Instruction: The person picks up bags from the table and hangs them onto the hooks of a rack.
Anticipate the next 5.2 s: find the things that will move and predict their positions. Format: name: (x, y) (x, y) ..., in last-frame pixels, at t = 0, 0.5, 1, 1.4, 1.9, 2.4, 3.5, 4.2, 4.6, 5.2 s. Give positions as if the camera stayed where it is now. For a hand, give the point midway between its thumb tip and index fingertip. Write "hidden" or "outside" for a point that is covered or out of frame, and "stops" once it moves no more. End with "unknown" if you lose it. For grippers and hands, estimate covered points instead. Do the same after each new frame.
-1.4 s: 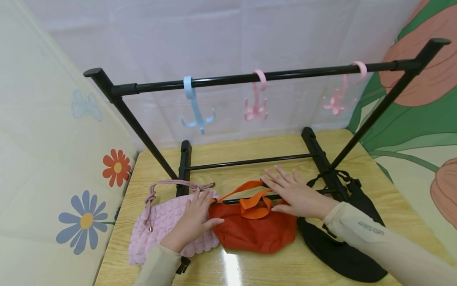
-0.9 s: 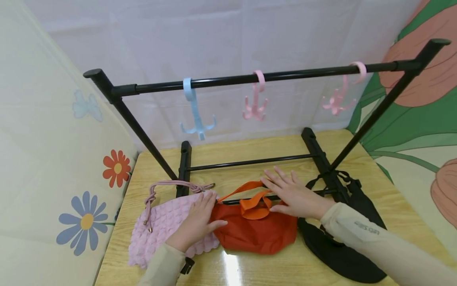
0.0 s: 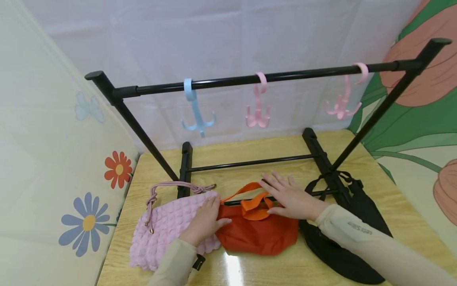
orange waist bag: (256, 226) (256, 227) (257, 227) (259, 228) (261, 229) (263, 228) (255, 219) (255, 217) (257, 214) (262, 210)
left hand: (227, 209) (223, 209) (223, 207) (229, 203) (237, 203) (243, 204) (228, 194) (222, 190) (223, 189) (226, 187)
right hand: (265, 198) (264, 198) (265, 198) (266, 197) (266, 195) (266, 188) (286, 179) (289, 181) (293, 175) (298, 167)

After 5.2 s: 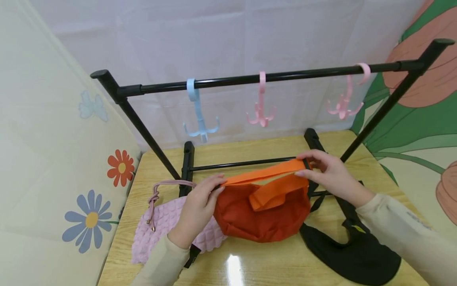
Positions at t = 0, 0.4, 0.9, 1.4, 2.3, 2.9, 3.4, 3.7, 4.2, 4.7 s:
orange waist bag: (262, 208) (263, 203) (265, 202) (266, 200) (269, 197) (269, 195) (270, 193) (269, 191) (270, 189) (270, 187)
left hand: (227, 186) (228, 184) (231, 186) (232, 185) (233, 183) (233, 182) (233, 181) (232, 179) stops
right hand: (299, 166) (301, 161) (304, 156) (305, 150) (305, 142) (304, 139) (305, 136) (305, 134) (306, 130) (303, 126)

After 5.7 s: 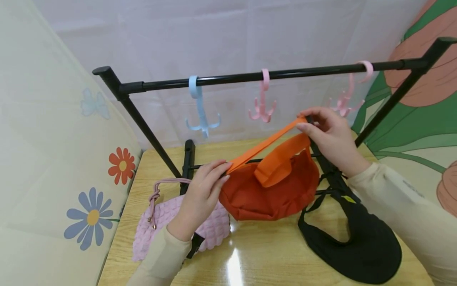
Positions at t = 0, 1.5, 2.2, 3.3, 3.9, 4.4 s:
orange waist bag: (271, 181) (270, 178) (270, 176) (265, 173) stops
right hand: (302, 119) (301, 112) (300, 109) (295, 104) stops

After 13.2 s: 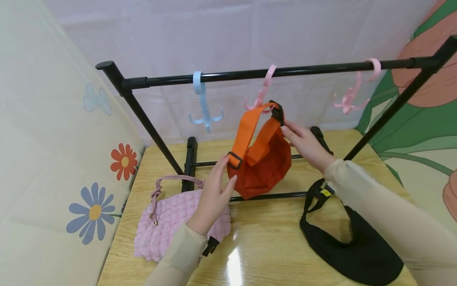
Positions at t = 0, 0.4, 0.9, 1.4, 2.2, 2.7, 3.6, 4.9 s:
left hand: (234, 166) (231, 170) (230, 178) (230, 181) (231, 184) (231, 186) (233, 190) unknown
right hand: (285, 123) (293, 130) (301, 137) (307, 146) (313, 153) (320, 162) (323, 171) (328, 181)

